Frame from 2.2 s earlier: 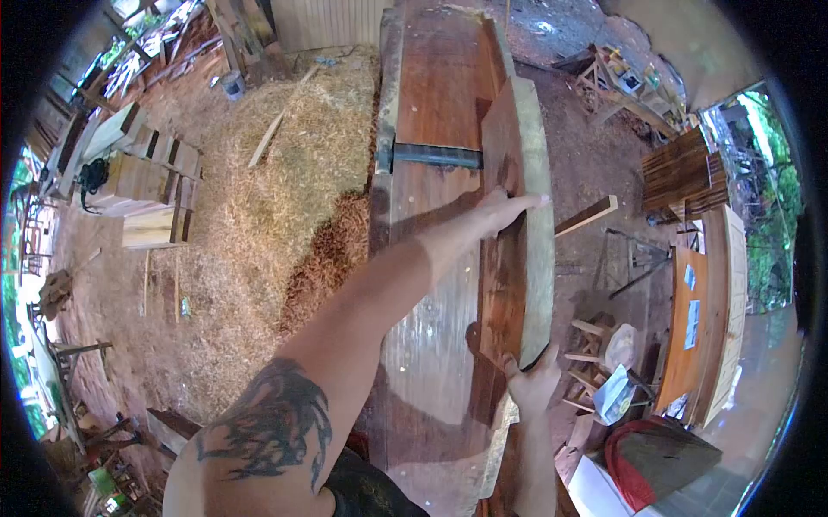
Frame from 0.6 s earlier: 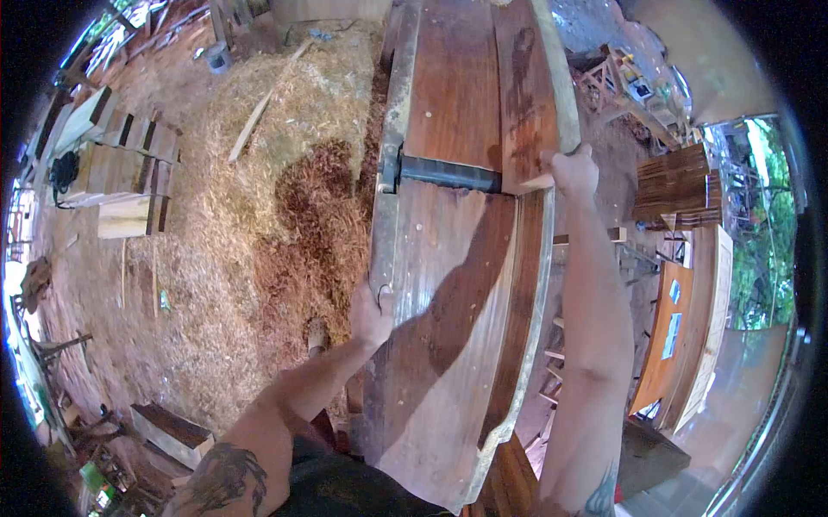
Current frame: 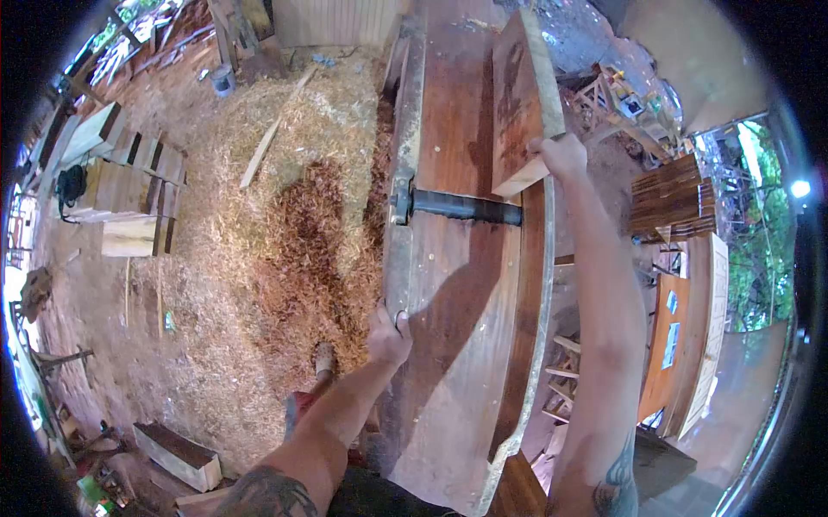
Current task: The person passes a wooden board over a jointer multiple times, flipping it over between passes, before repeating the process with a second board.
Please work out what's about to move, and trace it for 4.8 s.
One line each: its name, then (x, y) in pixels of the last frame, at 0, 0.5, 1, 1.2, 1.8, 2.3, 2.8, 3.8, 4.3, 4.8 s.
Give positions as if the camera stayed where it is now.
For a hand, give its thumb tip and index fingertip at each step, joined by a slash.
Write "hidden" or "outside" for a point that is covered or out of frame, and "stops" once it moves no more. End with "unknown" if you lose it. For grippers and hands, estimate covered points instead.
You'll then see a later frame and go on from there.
thick pale wooden board: (525, 101) (451, 270) (425, 502) (468, 500) (520, 444) (537, 400) (547, 325) (549, 264) (547, 228) (547, 186)
left hand: (403, 314)/(379, 300) (379, 303)/(357, 285) outside/(431, 502) outside/(457, 488) (533, 474)/(499, 433) (554, 429)/(515, 390) (566, 349)/(523, 315) (573, 277)/(529, 252) (580, 214)/(537, 210) (438, 294)/(428, 277)
right hand: (534, 144)/(553, 148) (448, 404)/(498, 375) outside outside outside (501, 489)/(542, 472) (517, 442)/(560, 417) (532, 387)/(577, 359) (542, 325)/(589, 295) (547, 272)/(593, 245)

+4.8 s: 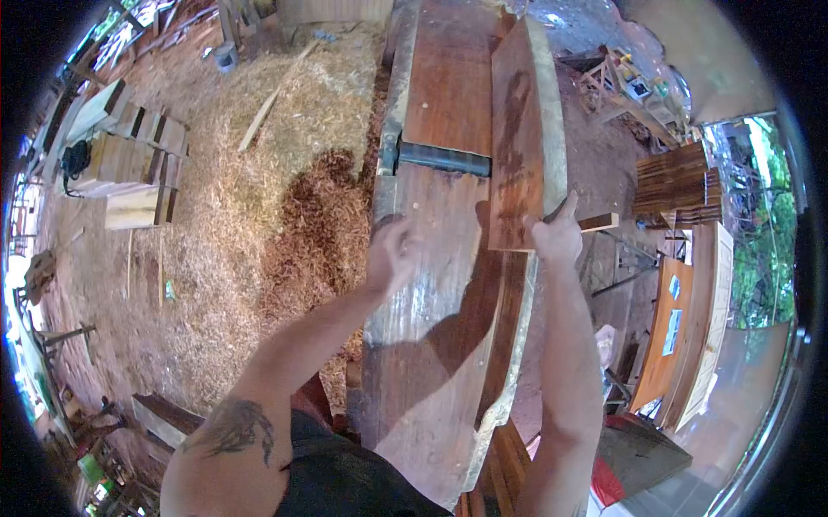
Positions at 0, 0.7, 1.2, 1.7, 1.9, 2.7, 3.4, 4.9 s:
thick pale wooden board: (528, 132) (521, 92) (520, 78) (518, 72) (516, 66) (403, 145) (429, 134) (393, 451)
left hand: (417, 236)/(408, 222) (373, 269)/(363, 265) (374, 270)/(364, 270) (375, 270)/(364, 273) (377, 271)/(367, 272) (366, 263)/(366, 262) (258, 385)/(264, 379) (367, 468)/(404, 461)
right hand: (529, 218)/(579, 193) (530, 149)/(570, 132) (529, 133)/(565, 118) (529, 119)/(562, 111) (529, 109)/(561, 101) (482, 184)/(478, 176) (531, 161)/(504, 162) outside/(447, 516)

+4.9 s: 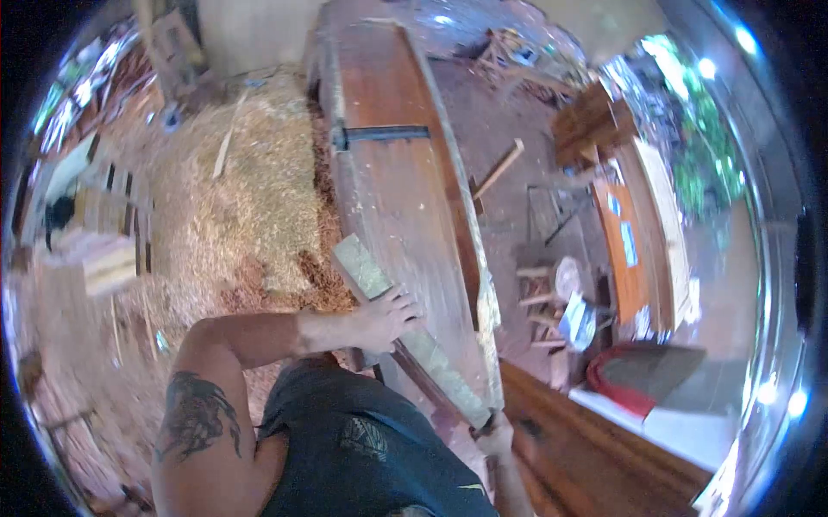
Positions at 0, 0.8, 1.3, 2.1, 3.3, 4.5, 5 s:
thick pale wooden board: (411, 339) (417, 385) (404, 387) (407, 395) (440, 352) (369, 302) (384, 301)
left hand: (395, 348)/(423, 322) (379, 389)/(404, 385) (360, 385)/(382, 381) (360, 341)/(366, 301) (389, 286)/(383, 256) (319, 385)/(323, 398) (329, 369)/(314, 369)
right hand: (474, 425)/(489, 407) (463, 472)/(450, 461) (433, 464)/(421, 454) (428, 473)/(419, 473) (462, 424)/(463, 430) (399, 387)/(399, 389) (382, 407)/(372, 413)

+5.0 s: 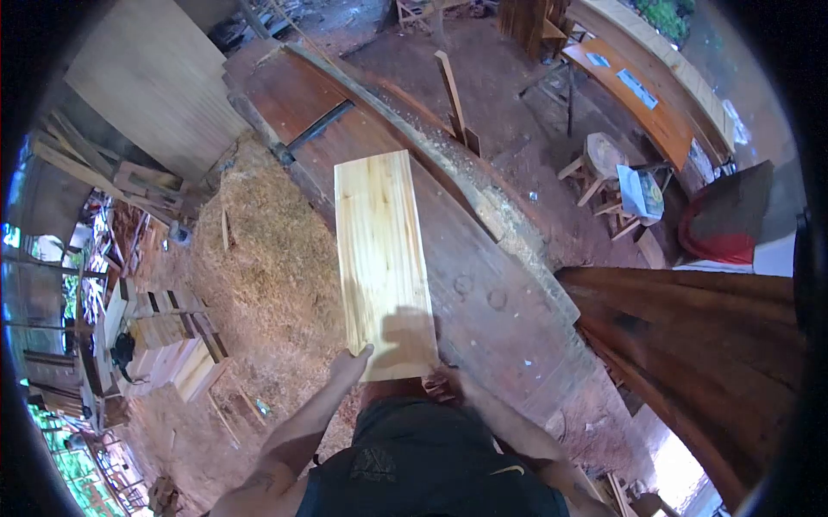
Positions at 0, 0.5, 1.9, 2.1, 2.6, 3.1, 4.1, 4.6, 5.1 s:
thick pale wooden board: (384, 262) (440, 241) (382, 168) (377, 166) (367, 156) (355, 148) (321, 112) (306, 105) (294, 102)
left hand: (363, 350)/(354, 357) (431, 266)/(421, 249) (396, 146)/(374, 134) (391, 141)/(369, 130) (381, 132)/(361, 121) (366, 118)/(347, 110) (329, 89)/(314, 83) (281, 167)/(277, 168) (312, 197)/(313, 206)
right hand: (434, 368)/(427, 379) (507, 325)/(503, 339) (433, 228)/(433, 210) (425, 224)/(424, 197) (408, 210)/(411, 183) unknown

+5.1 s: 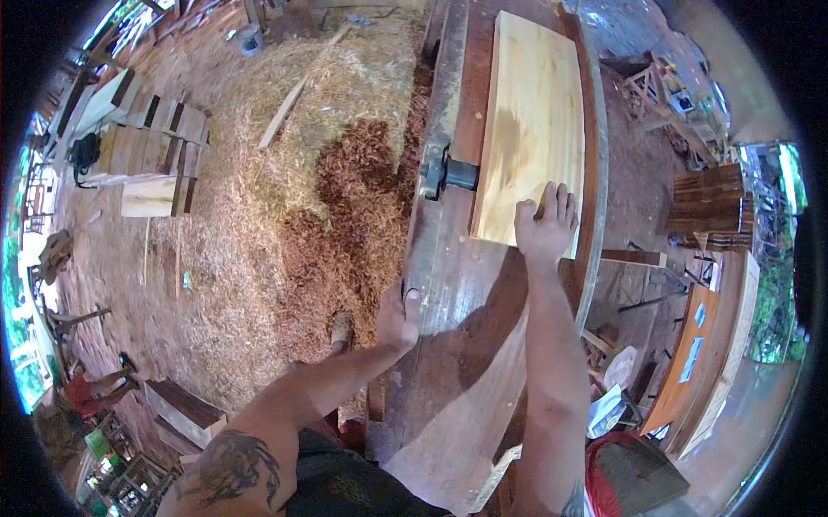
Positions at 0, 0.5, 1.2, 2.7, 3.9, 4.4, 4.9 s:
thick pale wooden board: (532, 132) (532, 108) (531, 94) (473, 15) (452, 256) (381, 470) (432, 474)
left hand: (413, 292)/(402, 279) (412, 294)/(400, 280) (412, 294)/(399, 280) (419, 295)/(400, 281) (390, 239)/(373, 222) (395, 477)/(386, 445) (422, 480)/(404, 457)
right hand: (533, 202)/(553, 185) (536, 175)/(555, 159) (537, 153)/(555, 138) (427, 57)/(446, 18) (440, 431)/(500, 424) outside outside

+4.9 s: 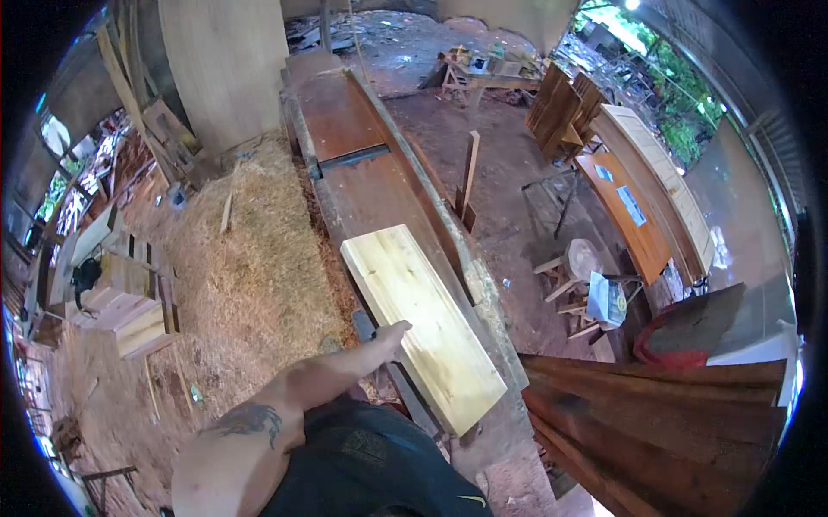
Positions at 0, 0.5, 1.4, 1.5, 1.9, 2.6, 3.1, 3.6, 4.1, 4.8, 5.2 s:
thick pale wooden board: (422, 326) (430, 318) (434, 298) (432, 293) (410, 239) (395, 202) (393, 204) (392, 200) (391, 194) (384, 182) (380, 176)
left hand: (412, 324)/(395, 333) (415, 313)/(401, 319) (451, 267)/(438, 248) (450, 261)/(437, 243) (422, 211)/(412, 195) (405, 184)/(397, 170) (405, 184)/(397, 169) (403, 181)/(395, 166) (401, 176)/(393, 161) (394, 167)/(387, 151) (390, 158)/(384, 144)
right hand: (451, 436)/(475, 420) (432, 425)/(445, 426) (477, 382)/(465, 401) (477, 375)/(466, 396) (449, 327)/(453, 336) (420, 257)/(422, 238) (421, 270)/(425, 255) (418, 263)/(422, 248) (418, 258)/(420, 241) (411, 238)/(413, 223) (404, 227)/(407, 213)

